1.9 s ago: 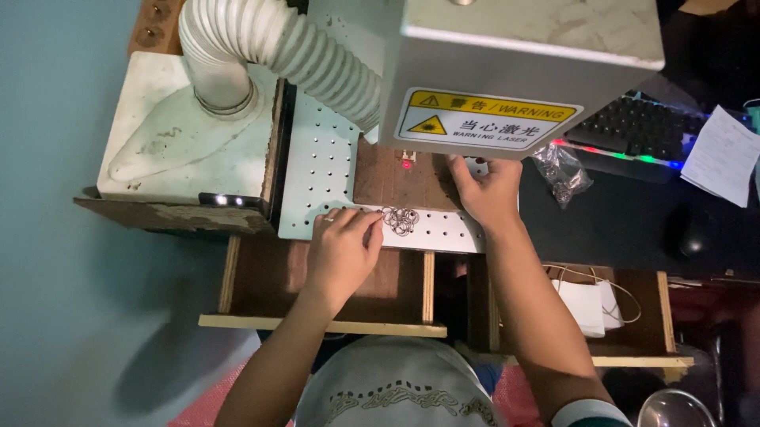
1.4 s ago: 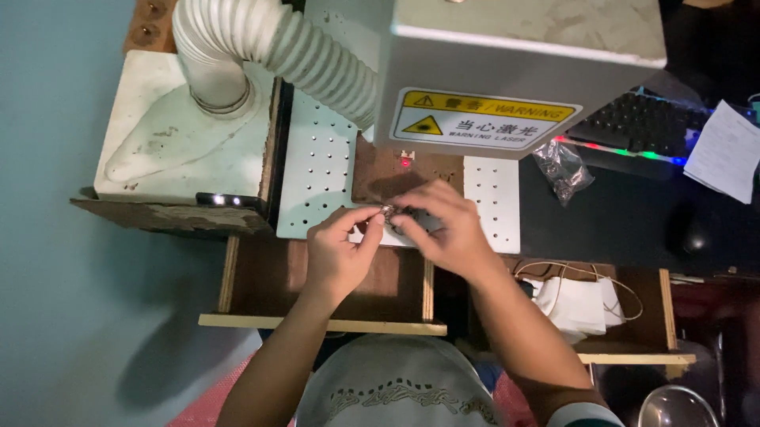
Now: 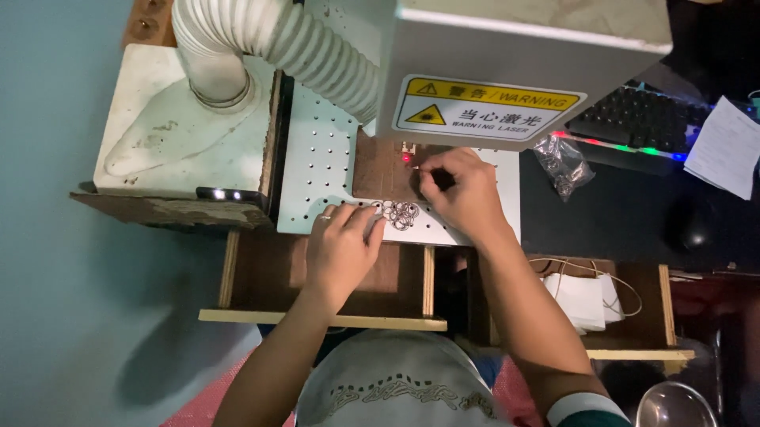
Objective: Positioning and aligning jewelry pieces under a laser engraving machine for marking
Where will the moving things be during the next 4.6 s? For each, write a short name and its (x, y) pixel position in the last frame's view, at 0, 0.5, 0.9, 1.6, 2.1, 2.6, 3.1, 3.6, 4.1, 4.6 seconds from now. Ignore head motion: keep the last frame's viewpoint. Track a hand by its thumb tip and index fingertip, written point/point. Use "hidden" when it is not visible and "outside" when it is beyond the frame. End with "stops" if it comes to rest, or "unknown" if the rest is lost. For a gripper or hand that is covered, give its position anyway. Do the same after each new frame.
small silver ring: (416, 168) (409, 156) stops
left hand: (382, 219)/(373, 213) (395, 164)/(391, 148) (398, 158)/(397, 153) (369, 191)/(356, 146) (371, 204)/(355, 158) (371, 206)/(355, 159) (370, 204)/(355, 159) (369, 205)/(355, 158) (364, 209)/(365, 204) (367, 220)/(364, 222)
right hand: (424, 173)/(423, 170) (422, 161)/(425, 160) (416, 158)/(421, 162) (447, 204)/(473, 158) (445, 210)/(459, 167) (443, 211)/(458, 167) (442, 210)/(459, 167) (443, 213)/(462, 166) (464, 183)/(477, 152) (421, 152)/(417, 143)

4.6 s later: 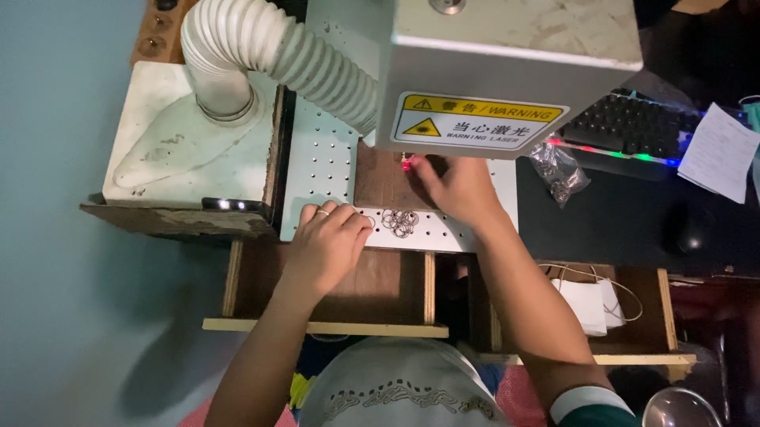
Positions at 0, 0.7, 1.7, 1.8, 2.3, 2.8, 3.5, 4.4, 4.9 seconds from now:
small silver ring: (368, 222) (394, 224) (413, 169) (410, 164) stops
left hand: (368, 228)/(365, 229) (391, 229)/(390, 233) (393, 175)/(390, 167) (393, 170)/(390, 162) (397, 166)/(397, 165) (398, 169)/(395, 162) (369, 210)/(356, 170) stops
right hand: (420, 161)/(416, 152) (393, 227)/(388, 211) (421, 174)/(423, 170) (421, 168)/(420, 166) (422, 169)/(423, 168) (420, 172)/(427, 167) (443, 219)/(455, 179) (442, 221)/(457, 177) (445, 218)/(463, 173)

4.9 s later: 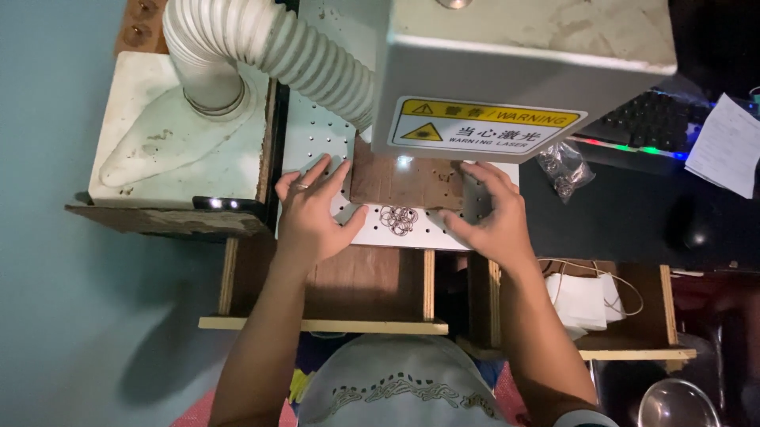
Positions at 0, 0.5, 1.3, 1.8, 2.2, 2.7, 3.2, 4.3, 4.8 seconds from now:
small silver ring: hidden hidden (393, 220) (389, 215) (402, 220) (399, 214) (407, 161) stops
left hand: (365, 209)/(349, 164) (364, 210)/(353, 167) (389, 227)/(390, 230) (381, 215)/(384, 215) (401, 225)/(402, 221) (391, 211)/(394, 208) (386, 170)/(380, 157) (397, 162)/(395, 162) (371, 217)/(342, 152)
right hand: (443, 216)/(463, 169) (431, 168)/(431, 158) (444, 138)/(444, 116) (411, 205)/(408, 195) (400, 213)/(398, 216) (403, 220)/(406, 217) (421, 166)/(422, 164) (414, 164)/(419, 156) (435, 222)/(459, 170)

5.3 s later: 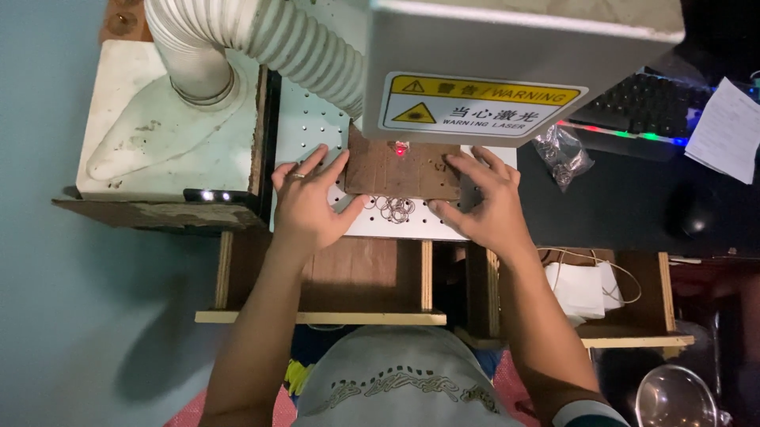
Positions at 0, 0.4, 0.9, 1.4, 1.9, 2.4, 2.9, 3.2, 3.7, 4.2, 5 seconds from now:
small silver ring: (369, 203) (369, 203) (369, 203) (369, 203) (369, 203) (369, 203) (362, 211) (365, 215) (380, 234) (392, 220) (405, 149)
left hand: (364, 200)/(346, 153) (363, 200)/(347, 154) (364, 200)/(346, 154) (367, 202)/(343, 154) (366, 202)/(344, 156) (367, 211)/(363, 212) (362, 216)/(358, 218) (360, 220)/(366, 212) (381, 224)/(368, 245) (386, 226)/(375, 211) (389, 174)/(380, 160)
right hand: (435, 207)/(449, 160) (435, 207)/(450, 161) (432, 208)/(451, 161) (435, 209)/(454, 163) (435, 209)/(456, 161) (403, 148)/(406, 146) (427, 122)/(434, 113) (442, 120)/(452, 97) (383, 231)/(375, 210) (396, 222)/(401, 212) (420, 154)/(416, 148)

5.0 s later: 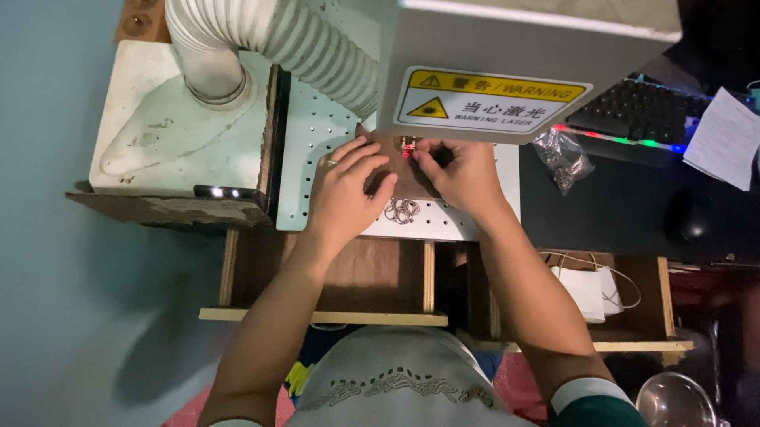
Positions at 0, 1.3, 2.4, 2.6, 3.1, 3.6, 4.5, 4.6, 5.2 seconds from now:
small silver ring: hidden hidden hidden hidden hidden (392, 212) (400, 191) stops
left hand: (395, 174)/(386, 161) (371, 201)/(351, 153) (372, 200)/(353, 154) (372, 202)/(353, 154) (373, 203)/(351, 151) (391, 222)/(388, 222) (401, 202)/(399, 194) (401, 202)/(405, 192) (394, 194)/(400, 189)
right hand: (425, 156)/(422, 150) (443, 207)/(457, 162) (442, 205)/(456, 162) (441, 205)/(456, 163) (453, 194)/(468, 156) (412, 145)/(422, 154) (405, 193)/(399, 187) (409, 185)/(402, 183) (411, 188)/(405, 187)

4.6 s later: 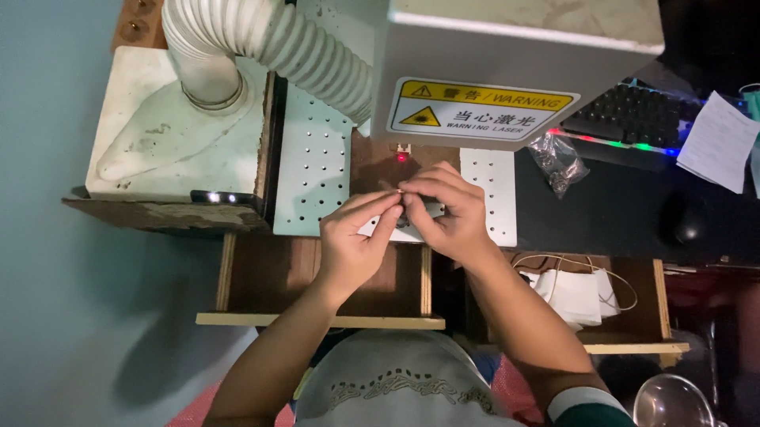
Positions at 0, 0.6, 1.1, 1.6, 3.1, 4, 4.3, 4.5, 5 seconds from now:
small silver ring: (400, 193) (397, 196) (407, 155) stops
left hand: (397, 206)/(401, 197) (390, 199)/(396, 193) (386, 165)/(382, 156) (393, 158)/(393, 156) (364, 202)/(351, 154) (364, 201)/(350, 153) (362, 202)/(346, 152) (362, 204)/(344, 151) (372, 206)/(369, 198)
right hand: (404, 189)/(397, 188) (407, 193)/(400, 192) (420, 160)/(419, 155) (417, 159)/(418, 153) (433, 209)/(451, 167) (429, 213)/(450, 167) (430, 213)/(455, 166) (431, 213)/(454, 165) (439, 167)/(447, 140)

